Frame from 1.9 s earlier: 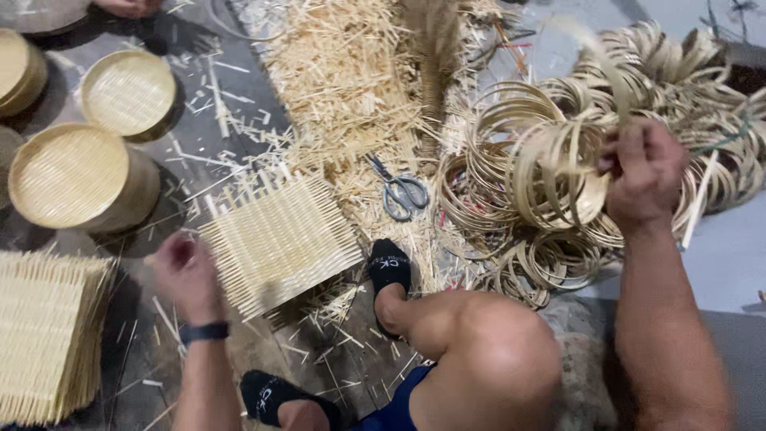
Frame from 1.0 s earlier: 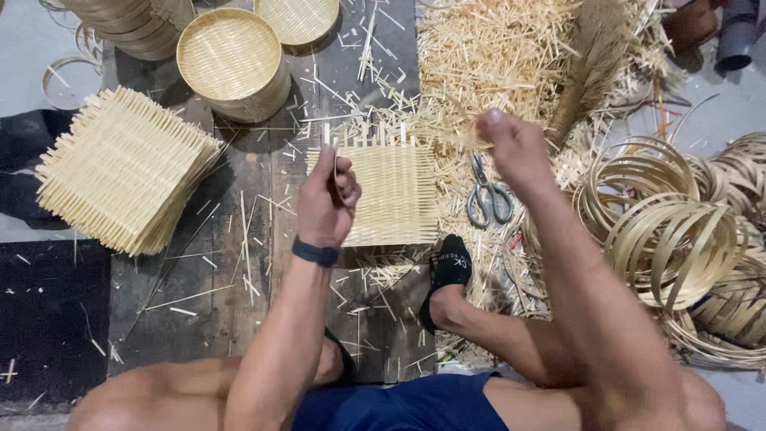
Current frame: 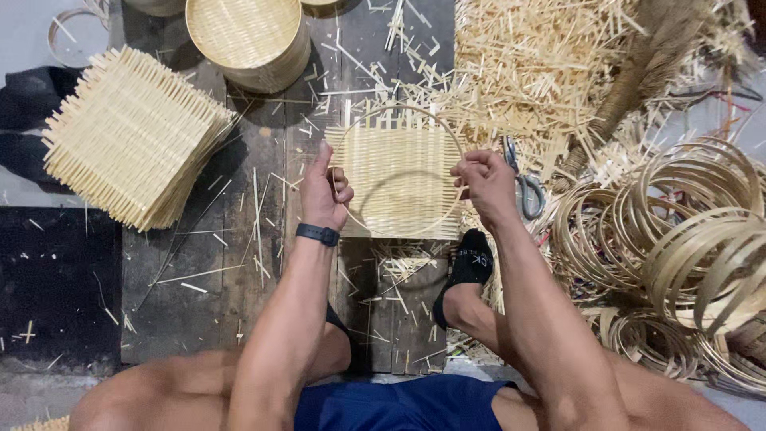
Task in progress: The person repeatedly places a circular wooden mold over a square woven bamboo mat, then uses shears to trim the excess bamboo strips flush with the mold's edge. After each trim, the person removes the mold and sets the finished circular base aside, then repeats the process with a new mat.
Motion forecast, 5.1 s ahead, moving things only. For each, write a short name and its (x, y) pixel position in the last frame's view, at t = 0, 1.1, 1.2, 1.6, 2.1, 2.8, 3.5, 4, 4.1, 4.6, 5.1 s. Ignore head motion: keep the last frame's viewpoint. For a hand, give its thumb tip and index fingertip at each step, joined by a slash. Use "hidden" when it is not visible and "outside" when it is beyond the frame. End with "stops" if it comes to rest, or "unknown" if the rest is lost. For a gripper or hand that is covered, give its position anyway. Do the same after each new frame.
square woven bamboo mat: (395, 182) (395, 182) (395, 182) (395, 182) (398, 184) (399, 191) (402, 183) (393, 185) (394, 190) (393, 190) (390, 200)
thin bamboo hoop: (396, 170) (392, 187) (392, 188) (397, 188) (401, 189) (399, 195) (402, 192) (399, 191) (397, 194) (394, 195) (393, 202)
left hand: (323, 153)/(329, 160) (343, 192)/(336, 187) (346, 191)/(338, 187) (346, 194)/(339, 187) (374, 162)/(366, 142) (396, 146)/(397, 138) (394, 142)/(394, 143) (394, 139)/(393, 139) (393, 142)/(390, 148) (387, 147)/(376, 139) (340, 181)/(343, 198)
right hand: (461, 164)/(464, 158) (444, 180)/(448, 175) (445, 182)/(448, 177) (447, 184)/(451, 179) (389, 250)/(390, 174) (406, 241)/(409, 245) (369, 253)/(380, 202) (390, 197)/(394, 166) (404, 151)/(405, 140) (410, 115)/(397, 120) (349, 153)/(375, 154)

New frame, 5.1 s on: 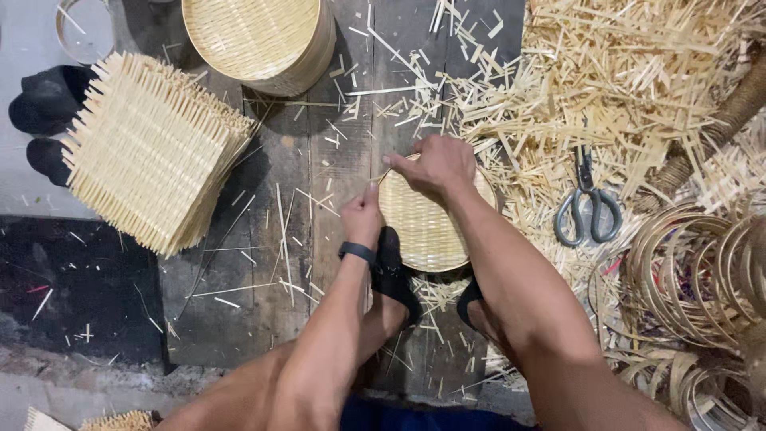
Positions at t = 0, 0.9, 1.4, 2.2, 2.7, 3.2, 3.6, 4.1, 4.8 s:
square woven bamboo mat: (431, 215) (441, 206) (434, 215) (447, 214) (450, 221) (450, 228) (443, 225) (443, 222) (435, 225)
thin bamboo hoop: (434, 213) (442, 212) (431, 215) (444, 215) (448, 221) (449, 226) (444, 224) (444, 223) (438, 225)
round wooden mold: hidden (443, 209) (434, 213) (446, 214) (451, 222) (453, 227) (447, 223) (445, 226) (439, 227)
metal shears: (586, 201) (584, 194) (593, 249) (566, 231) (515, 213) (524, 212) (520, 209) (516, 203) (514, 206)
left hand: (374, 183)/(377, 200) (418, 248)/(444, 232) (466, 228)/(419, 181) (467, 234)/(452, 175) (470, 242)/(455, 189) (457, 255)/(471, 200) (474, 242)/(449, 188) (469, 253)/(466, 204) (464, 254)/(457, 204)
right hand: (383, 164)/(415, 159) (566, 228)/(595, 216) (612, 287)/(609, 273) (545, 241)/(565, 256) (536, 231)/(556, 222) (537, 220)/(557, 213) (533, 223)/(552, 214) (526, 216)/(549, 198) (536, 214)/(549, 204)

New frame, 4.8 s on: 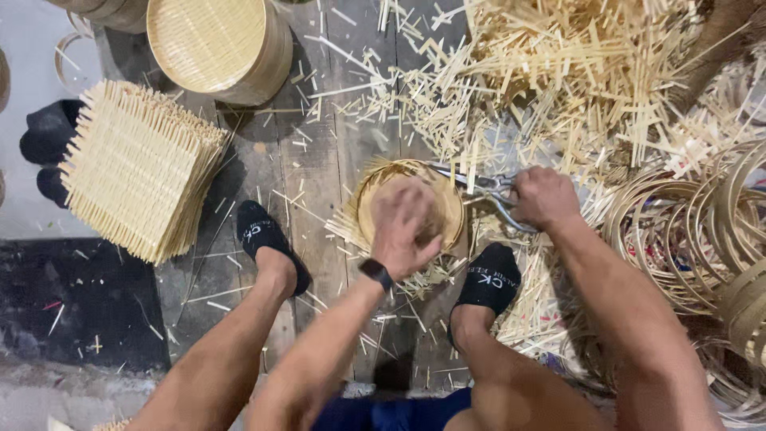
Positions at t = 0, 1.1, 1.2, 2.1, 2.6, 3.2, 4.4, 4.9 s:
square woven bamboo mat: (407, 213) (413, 215) (412, 214) (418, 215) (418, 218) (415, 221) (428, 233) (427, 233)
thin bamboo hoop: (409, 213) (416, 217) (413, 217) (418, 215) (418, 218) (415, 221) (428, 233) (427, 233)
round wooden mold: (410, 214) (418, 218) (414, 218) (419, 218) (419, 221) (416, 222) (425, 236) (426, 234)
metal shears: (491, 190) (465, 183) (478, 187) (490, 189) (491, 188) (542, 150) (511, 170) (511, 170)
left hand: (438, 239)/(425, 190) (425, 250)/(436, 195) (435, 247)/(423, 187) (436, 249)/(442, 203) (427, 259)/(446, 218) (437, 249)/(449, 228) (388, 176)/(384, 179) (382, 214)/(378, 212)
right hand: (511, 195)/(525, 185) (497, 192)/(514, 187) (499, 196)/(519, 189) (513, 197)/(528, 183) (497, 200)/(524, 183) (533, 176)/(554, 169) (465, 231)/(474, 225) (472, 227)/(474, 226)

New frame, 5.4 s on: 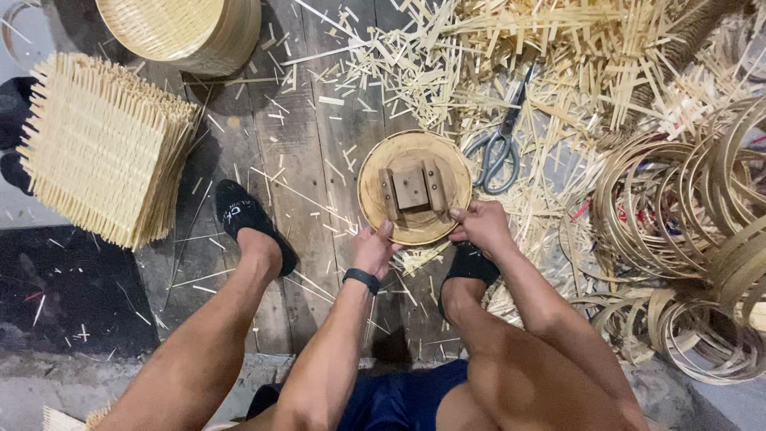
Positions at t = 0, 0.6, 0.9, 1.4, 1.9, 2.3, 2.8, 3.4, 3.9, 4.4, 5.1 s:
square woven bamboo mat: (414, 188) (409, 189) (406, 177) (376, 175) (360, 165) outside outside outside stops
thin bamboo hoop: (414, 188) (409, 189) (406, 177) (376, 175) (360, 165) outside outside outside stops
round wooden mold: (413, 189) (407, 187) (423, 194) (454, 198) (457, 221) (462, 218) (472, 220) (415, 181) (393, 152) stops
square woven bamboo mat: (102, 146) (102, 146) (102, 146) (102, 146) (102, 146) (102, 146) (102, 146) (102, 146) (102, 146) (136, 137) outside
left hand: (387, 221)/(392, 216) (387, 226)/(386, 216) (385, 204)/(378, 175) (327, 152)/(334, 165) (428, 176)/(409, 152) (261, 90)/(270, 69) (200, 39)/(211, 33) (380, 148)/(378, 144) (174, 152)/(120, 128) (206, 194)/(190, 186) (2, 167)/outside
right hand: (452, 209)/(449, 213) (451, 201)/(451, 212) (426, 193)/(433, 171) (505, 194)/(468, 191) (503, 225)/(469, 206) (508, 220)/(477, 207) (518, 219)/(487, 210) (465, 176)/(437, 166) (455, 196)/(446, 202) (451, 194)/(445, 201) (458, 190)/(448, 190)

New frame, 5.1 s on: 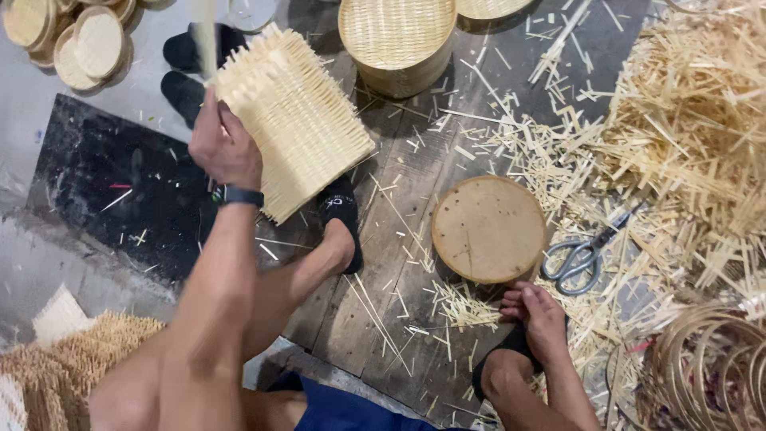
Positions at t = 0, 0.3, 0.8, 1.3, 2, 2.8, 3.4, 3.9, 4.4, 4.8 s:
square woven bamboo mat: (206, 54) (494, 238) (476, 242) (447, 235) (494, 239) stops
thin bamboo hoop: hidden hidden hidden hidden outside (563, 261) (510, 327) (550, 369) (528, 273) (505, 229)
left hand: (225, 107)/(218, 87) (457, 286)/(479, 267) (426, 223)/(419, 213) (414, 224)/(392, 200) (523, 222)/(524, 195) (470, 185)/(466, 221) (532, 189)/(537, 218) (527, 209)/(530, 285) (482, 184)/(474, 211) (430, 174)/(442, 180)
right hand: (529, 289)/(517, 285) (563, 269)/(547, 259) (530, 267)/(538, 258) (674, 369)/(716, 367) outside (731, 235)/(700, 242) (522, 284)/(519, 272) (518, 285)/(534, 274) (660, 258)/(621, 277) (582, 258)/(587, 246)

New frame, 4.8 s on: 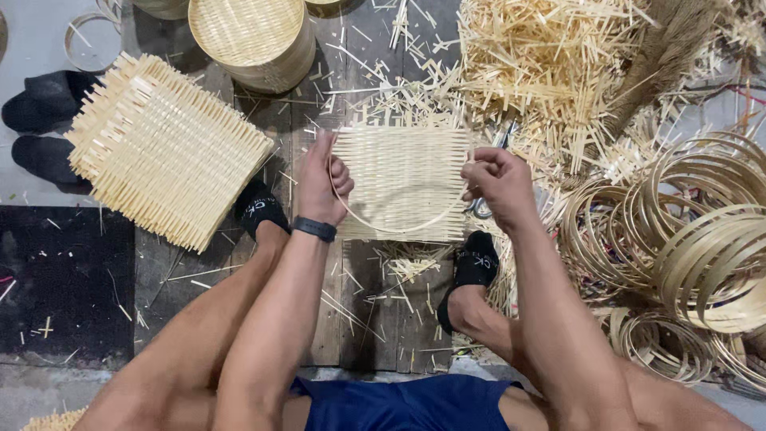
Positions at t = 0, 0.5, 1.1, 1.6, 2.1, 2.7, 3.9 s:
thin bamboo hoop: (401, 168) (400, 190) (399, 188) (401, 191) (407, 196) (404, 199) (393, 202)
left hand: (321, 140)/(334, 143) (350, 189)/(345, 182) (350, 185)/(344, 182) (352, 189)/(345, 184) (399, 146)/(401, 139) (394, 148)/(388, 158) (420, 223)/(394, 165)
right hand: (465, 169)/(468, 160) (451, 187)/(455, 182) (450, 186)/(454, 179) (452, 190)/(456, 186) (388, 247)/(381, 201) (412, 143)/(418, 158) (465, 199)/(492, 186)

